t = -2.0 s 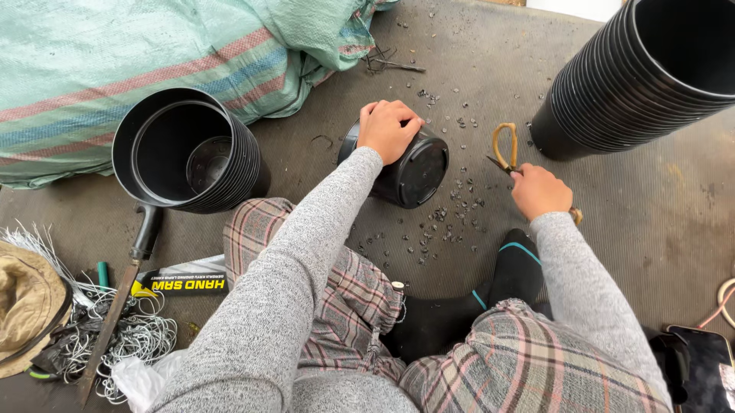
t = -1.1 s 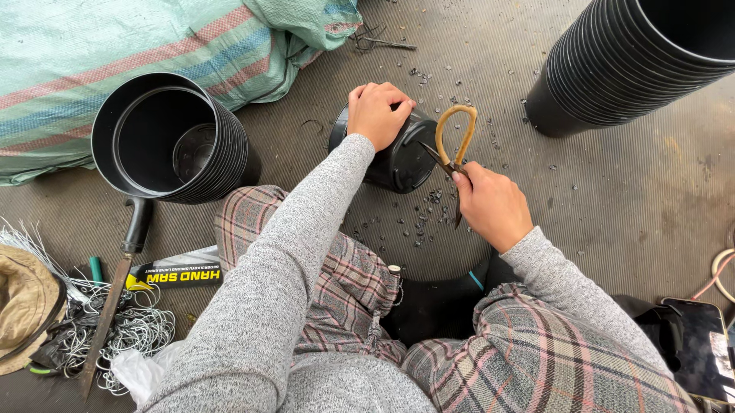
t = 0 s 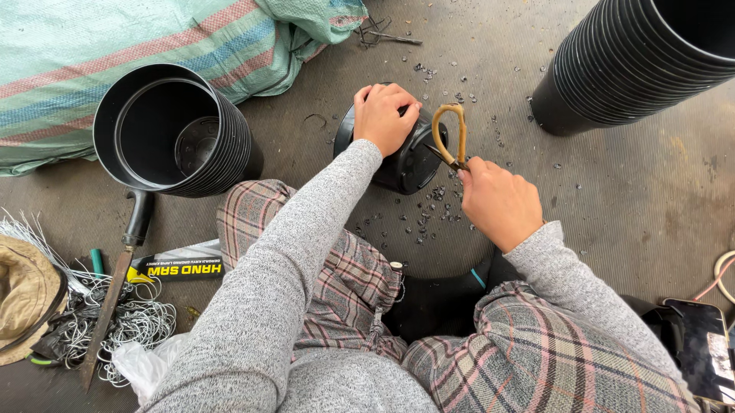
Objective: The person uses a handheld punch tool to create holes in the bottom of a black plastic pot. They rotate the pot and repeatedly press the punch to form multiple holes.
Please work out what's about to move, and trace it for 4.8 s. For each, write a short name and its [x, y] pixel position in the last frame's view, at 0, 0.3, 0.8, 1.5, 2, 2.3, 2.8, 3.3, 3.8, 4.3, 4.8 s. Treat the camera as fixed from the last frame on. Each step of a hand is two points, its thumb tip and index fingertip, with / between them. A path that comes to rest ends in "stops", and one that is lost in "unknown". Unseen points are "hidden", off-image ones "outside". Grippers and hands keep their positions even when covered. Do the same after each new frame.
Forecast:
black plastic pot: [396, 149] [400, 150] [391, 148] [406, 139] [400, 142] [397, 142] [395, 138] [398, 141] [404, 142] [397, 131] [385, 149]
scissors with tan loop handles: [457, 165] [454, 165] [446, 187] [448, 176] [445, 186] [445, 198] [464, 184] [459, 182] [456, 171] [443, 173] [451, 168]
left hand: [415, 106]/[415, 113] [429, 113]/[425, 118] [413, 119]/[416, 116] [432, 99]/[433, 92] [406, 98]/[414, 101] [386, 102]/[393, 101] [387, 95]/[394, 96] [395, 98]/[401, 97] [404, 105]/[409, 102] [378, 114]/[373, 98] [397, 111]/[401, 110]
right hand: [462, 175]/[476, 180] [459, 174]/[473, 180] [449, 177]/[444, 195] [447, 183]/[454, 178] [442, 188]/[444, 200] [451, 180]/[444, 199] [466, 181]/[470, 194] [461, 183]/[466, 190] [458, 175]/[468, 181] [444, 170]/[446, 186] [453, 174]/[464, 174]

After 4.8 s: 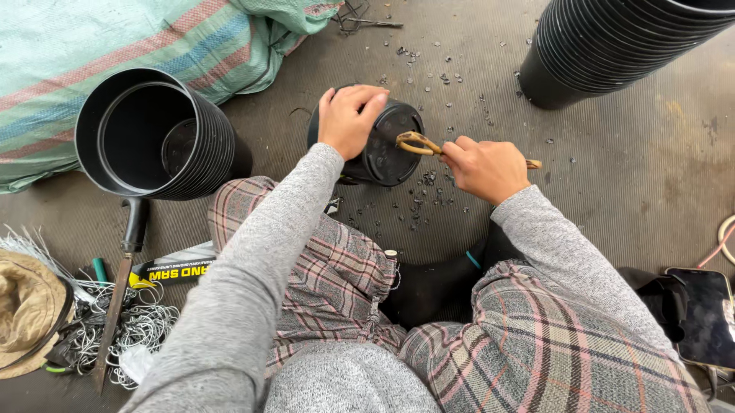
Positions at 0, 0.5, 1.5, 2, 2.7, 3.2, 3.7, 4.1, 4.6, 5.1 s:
black plastic pot: [374, 138] [370, 144] [371, 164] [372, 144] [370, 136] [372, 137] [379, 138] [372, 139] [377, 126] [381, 139]
scissors with tan loop handles: [442, 151] [436, 164] [440, 187] [446, 181] [450, 169] [451, 174] [447, 167] [439, 184] [438, 138] [440, 146]
left hand: [383, 98]/[387, 96] [366, 105]/[375, 104] [383, 160]/[371, 138] [368, 116]/[370, 105] [367, 97]/[375, 95] [367, 94]/[375, 92] [394, 104]/[396, 98] [372, 108]/[375, 99] [370, 115]/[368, 100] [402, 107]/[402, 100]
right hand: [444, 157]/[456, 156] [438, 167]/[446, 172] [441, 170]/[437, 187] [448, 174]/[444, 188] [450, 174]/[460, 178] [452, 180]/[462, 183] [455, 178]/[468, 178] [440, 174]/[442, 189] [442, 141]/[450, 139] [438, 150]/[445, 151]

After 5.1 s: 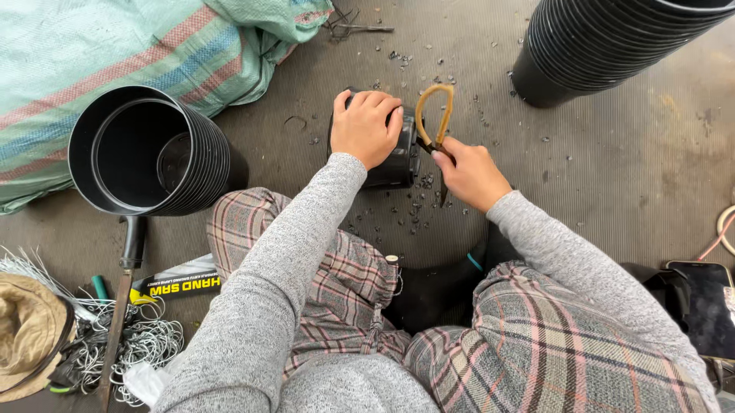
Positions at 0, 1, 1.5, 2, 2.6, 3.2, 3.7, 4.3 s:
black plastic pot: [377, 143] [378, 126] [365, 138] [359, 137] [364, 138] [360, 139] [366, 140] [357, 138]
scissors with tan loop handles: [436, 148] [434, 159] [430, 167] [439, 176] [439, 181] [426, 173] [426, 171] [412, 170]
left hand: [397, 111]/[396, 104] [364, 101]/[363, 74] [383, 101]/[385, 98] [355, 99]/[363, 95] [367, 99]/[373, 97] [354, 103]/[364, 97] [360, 105]/[373, 99] [343, 101]/[357, 95]
right hand: [434, 153]/[442, 153] [450, 164]/[445, 155] [429, 170]/[435, 178] [440, 181]/[445, 191] [439, 185]/[446, 188] [429, 181]/[442, 178] [440, 182]/[442, 174] [414, 178]/[425, 175]

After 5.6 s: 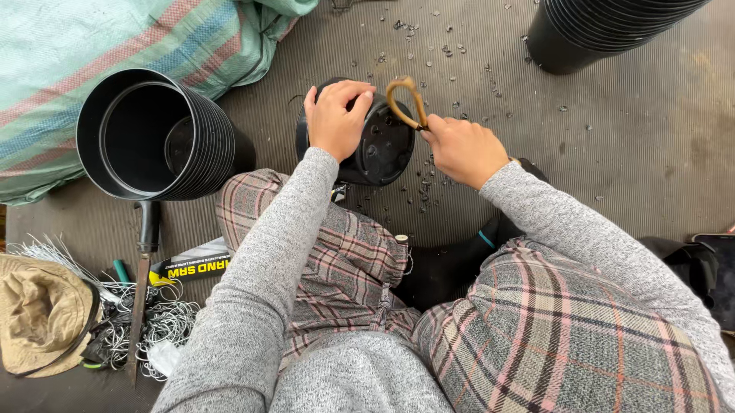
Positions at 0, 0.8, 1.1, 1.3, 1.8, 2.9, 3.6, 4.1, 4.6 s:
scissors with tan loop handles: [425, 128] [434, 162] [451, 149] [448, 149] [447, 149] [435, 143] [431, 134] [428, 158] [448, 142]
left hand: [367, 95]/[371, 95] [370, 120]/[374, 110] [368, 83]/[376, 86] [370, 75]/[379, 83] [361, 78]/[374, 85] [362, 119]/[355, 106] [382, 96]/[383, 94] [373, 99]/[379, 95] [362, 89]/[369, 89]
right hand: [425, 134]/[438, 133] [433, 148]/[431, 165] [450, 152]/[457, 167] [446, 155]/[455, 162] [445, 152]/[455, 159] [430, 135]/[431, 152] [432, 140]/[443, 148] [426, 143]/[425, 164] [445, 145]/[453, 150]

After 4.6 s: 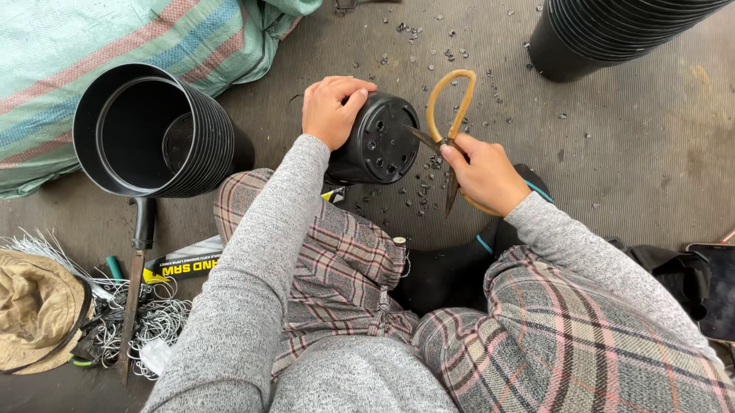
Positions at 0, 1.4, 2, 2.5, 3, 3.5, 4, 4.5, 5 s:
black plastic pot: [367, 137] [382, 144] [373, 145] [381, 144] [378, 147] [371, 146] [372, 146] [377, 147] [387, 150]
scissors with tan loop handles: [447, 146] [446, 137] [439, 156] [437, 154] [432, 159] [447, 149] [442, 151] [446, 148] [447, 148]
left hand: [363, 91]/[370, 91] [398, 110]/[399, 106] [385, 129]/[378, 110] [399, 96]/[399, 100] [400, 98]/[400, 102] [367, 96]/[377, 97] [376, 98]/[384, 101] [380, 101]/[386, 103] [407, 109]/[411, 109]
right hand: [445, 149]/[451, 154] [441, 137]/[452, 148] [439, 140]/[437, 161] [446, 154]/[448, 152] [424, 161]/[431, 164] [443, 151]/[448, 159] [440, 155]/[444, 159] [444, 152]/[451, 156] [447, 150]/[458, 162]

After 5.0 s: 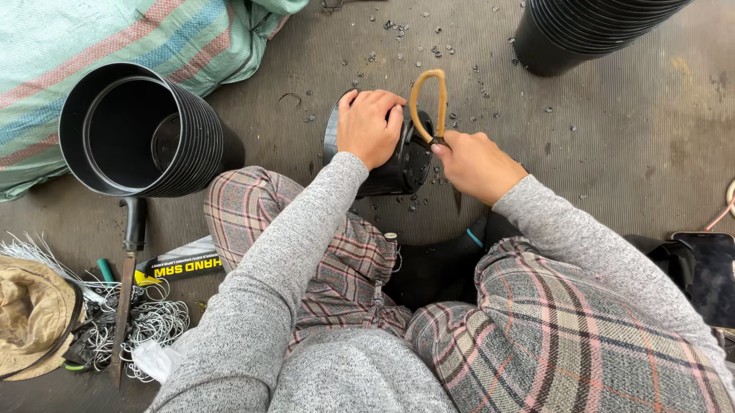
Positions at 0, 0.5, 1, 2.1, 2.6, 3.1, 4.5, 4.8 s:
black plastic pot: [378, 147] [370, 147] [372, 124] [382, 131] [376, 129] [378, 129] [374, 132] [374, 133]
scissors with tan loop handles: [438, 143] [424, 152] [427, 132] [447, 179] [449, 149] [443, 148] [430, 144] [430, 144]
left hand: [397, 106]/[400, 106] [372, 111]/[370, 99] [386, 81]/[392, 70] [395, 102]/[399, 83] [380, 86]/[394, 74] [380, 92]/[393, 77] [369, 99]/[384, 81] [370, 99]/[385, 81]
right hand: [437, 146]/[449, 158] [420, 139]/[425, 163] [427, 138]/[441, 132] [442, 164]/[446, 186] [447, 151]/[453, 157] [442, 152]/[450, 158] [432, 150]/[454, 152] [431, 152]/[454, 151]

